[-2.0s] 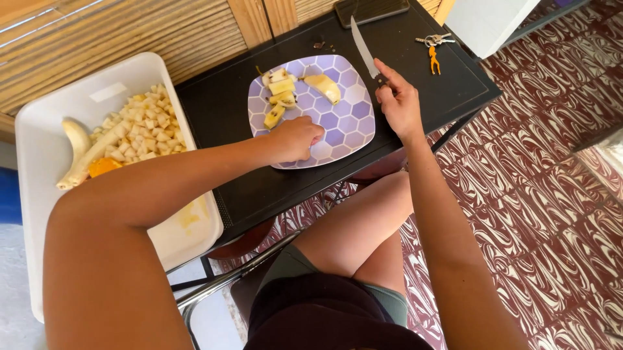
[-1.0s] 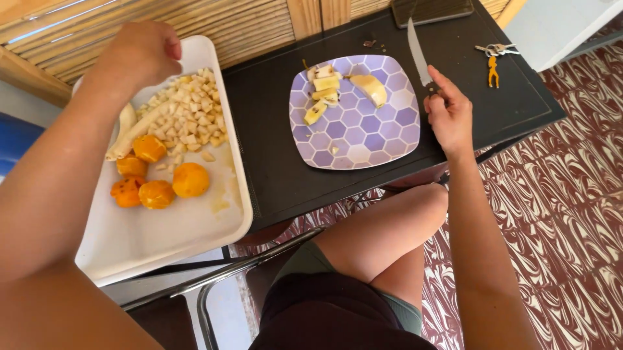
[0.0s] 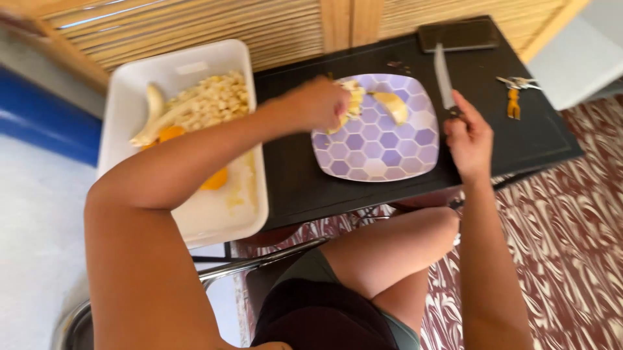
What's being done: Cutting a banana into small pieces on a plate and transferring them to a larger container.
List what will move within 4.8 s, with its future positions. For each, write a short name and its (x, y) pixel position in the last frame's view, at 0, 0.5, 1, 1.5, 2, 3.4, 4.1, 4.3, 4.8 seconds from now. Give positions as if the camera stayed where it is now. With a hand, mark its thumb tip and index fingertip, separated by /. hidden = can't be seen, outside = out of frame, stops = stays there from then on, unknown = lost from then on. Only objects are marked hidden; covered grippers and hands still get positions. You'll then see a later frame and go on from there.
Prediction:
kitchen knife with dark handle: (447, 92) (442, 94) (447, 92) (453, 91) (450, 91) (432, 151) (413, 164) (400, 154) (389, 150)
peeled fruit wedge with stem: (392, 105) (392, 105) (395, 115) (383, 123) (386, 113) (383, 140) (377, 150) (382, 146) (386, 142)
left hand: (336, 122)/(341, 116) (233, 66)/(229, 54) (381, 116)/(396, 109) (373, 118)/(385, 118) (365, 128)/(375, 117) (371, 151)/(369, 134) (360, 154)/(370, 136) (366, 139)/(367, 130) (375, 145)/(364, 145)
right hand: (455, 124)/(453, 95) (451, 123)/(451, 95) (455, 119)/(457, 90) (459, 117)/(461, 89) (456, 119)/(458, 88) (448, 181)/(442, 152) (425, 195)/(419, 170) (413, 189)/(409, 161) (405, 185)/(396, 158)

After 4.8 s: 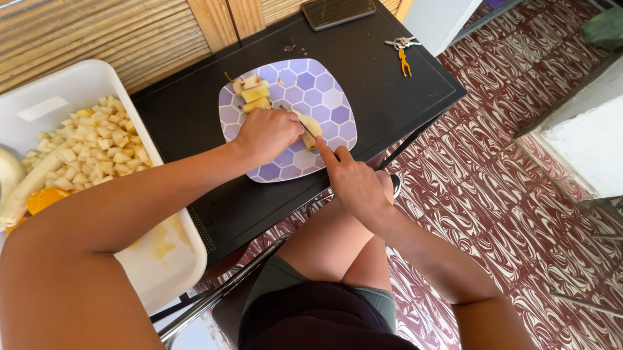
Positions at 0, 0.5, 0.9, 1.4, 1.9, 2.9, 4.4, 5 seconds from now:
kitchen knife with dark handle: (313, 137) (316, 130) (317, 124) (317, 121) (332, 141) (346, 133) (314, 132) (329, 146)
peeled fruit wedge with stem: (309, 128) (314, 123) (317, 118) (317, 113) (313, 111) (302, 81) (294, 82) (294, 82)
peeled fruit chunk: hidden hidden hidden hidden hidden (318, 111) (311, 128) (313, 135)
left hand: (299, 134)/(288, 137) (306, 135)/(295, 133) (311, 132)/(299, 127) (322, 138)/(309, 117) (310, 131)/(305, 110) (297, 111)/(320, 88) (307, 141)/(311, 131) (308, 144)/(321, 137)
right hand: (339, 167)/(322, 142) (342, 160)/(325, 135) (341, 152)/(325, 128) (336, 141)/(323, 124) (358, 167)/(342, 149) (364, 156)/(353, 138) (339, 153)/(324, 139) (358, 166)/(342, 152)

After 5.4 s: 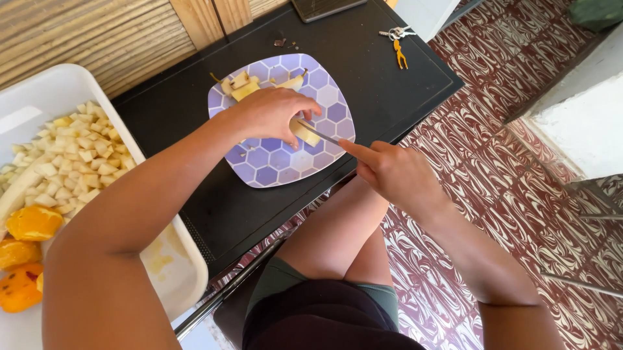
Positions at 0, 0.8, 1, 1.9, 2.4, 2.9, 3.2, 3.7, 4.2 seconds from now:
kitchen knife with dark handle: (331, 140) (315, 128) (310, 129) (319, 141) (351, 144) (336, 143) (328, 138) (325, 137) (327, 144)
peeled fruit chunk: (306, 132) (306, 131) (305, 133) (310, 139) (294, 122) (298, 125) stops
left hand: (292, 149)/(318, 117) (299, 144)/(311, 128) (302, 147)/(311, 130) (317, 151)/(315, 145) (276, 125)/(292, 118) (282, 142)/(290, 119) (291, 145)/(288, 127) (305, 139)/(292, 123) (307, 136)/(289, 124)
right hand: (366, 158)/(347, 146) (345, 151)/(327, 136) (337, 154)/(321, 137) (352, 164)/(334, 150) (384, 162)/(368, 152) (359, 166)/(345, 150) (348, 167)/(336, 147) (345, 168)/(333, 146) (348, 175)/(335, 152)

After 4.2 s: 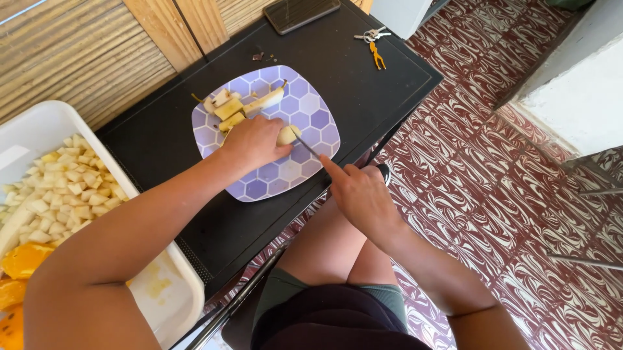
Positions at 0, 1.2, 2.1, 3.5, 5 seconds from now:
kitchen knife with dark handle: (313, 153) (301, 150) (289, 154) (315, 61) (310, 64)
peeled fruit chunk: (287, 135) (286, 138) (287, 137) (298, 120) hidden
left hand: (294, 147)/(275, 136) (289, 157)/(268, 140) (282, 149)/(263, 150) (288, 138)/(293, 136) (76, 124)/(95, 122)
right hand: (337, 181)/(322, 159) (328, 179)/(311, 156) (319, 186)/(299, 161) (332, 88)/(323, 61) (330, 87)/(319, 65)

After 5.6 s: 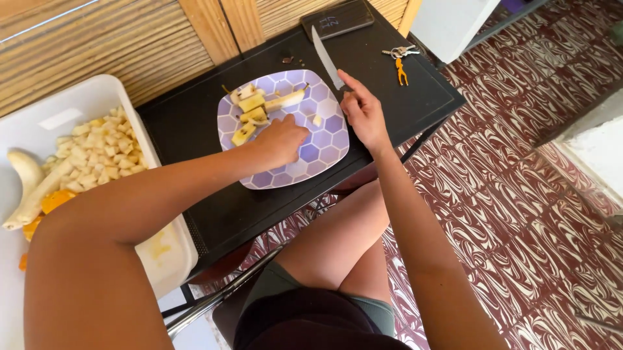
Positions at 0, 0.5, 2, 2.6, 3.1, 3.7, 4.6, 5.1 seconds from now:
kitchen knife with dark handle: (332, 71) (332, 70) (330, 73) (334, 74) (328, 71) (332, 73) (335, 71) (313, 135)
peeled fruit wedge with stem: (286, 99) (286, 99) (286, 99) (286, 99) (286, 99) (289, 99) (294, 141) (293, 137)
small clump of diced fruit: (281, 132) (273, 122) hidden hidden hidden hidden hidden hidden
left hand: (293, 156)/(296, 146) (271, 131)/(280, 132) (138, 89)/(162, 86) (315, 130)/(321, 126) (117, 114)/(123, 106) (278, 108)/(280, 95) (285, 152)/(280, 142) (288, 141)/(284, 153)
right hand: (348, 97)/(339, 72) (348, 97)/(338, 73) (345, 95)/(339, 74) (349, 98)/(340, 73) (345, 95)/(337, 73) (348, 95)/(340, 73) (350, 96)/(342, 73) (328, 171)/(320, 143)

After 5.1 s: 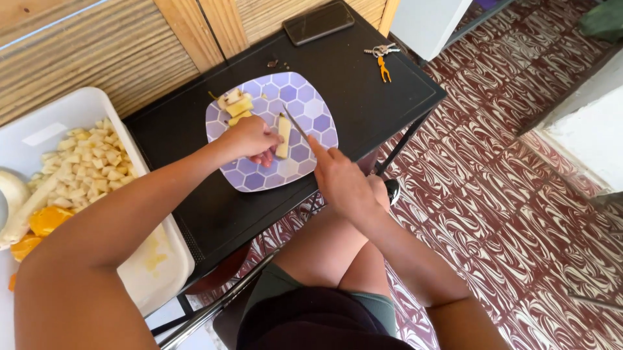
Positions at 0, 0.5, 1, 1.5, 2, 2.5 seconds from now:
kitchen knife with dark handle: (303, 132) (296, 135) (292, 130) (293, 130) (295, 133) (322, 136)
left hand: (279, 140)/(276, 152) (293, 138)/(288, 151) (290, 135)/(287, 149) (285, 133)/(280, 143) (284, 138)/(282, 149) (281, 126)/(294, 113)
right hand: (320, 167)/(310, 140) (313, 167)/(304, 141) (309, 160)/(300, 138) (310, 153)/(301, 136) (313, 161)/(303, 142) (346, 163)/(332, 144)

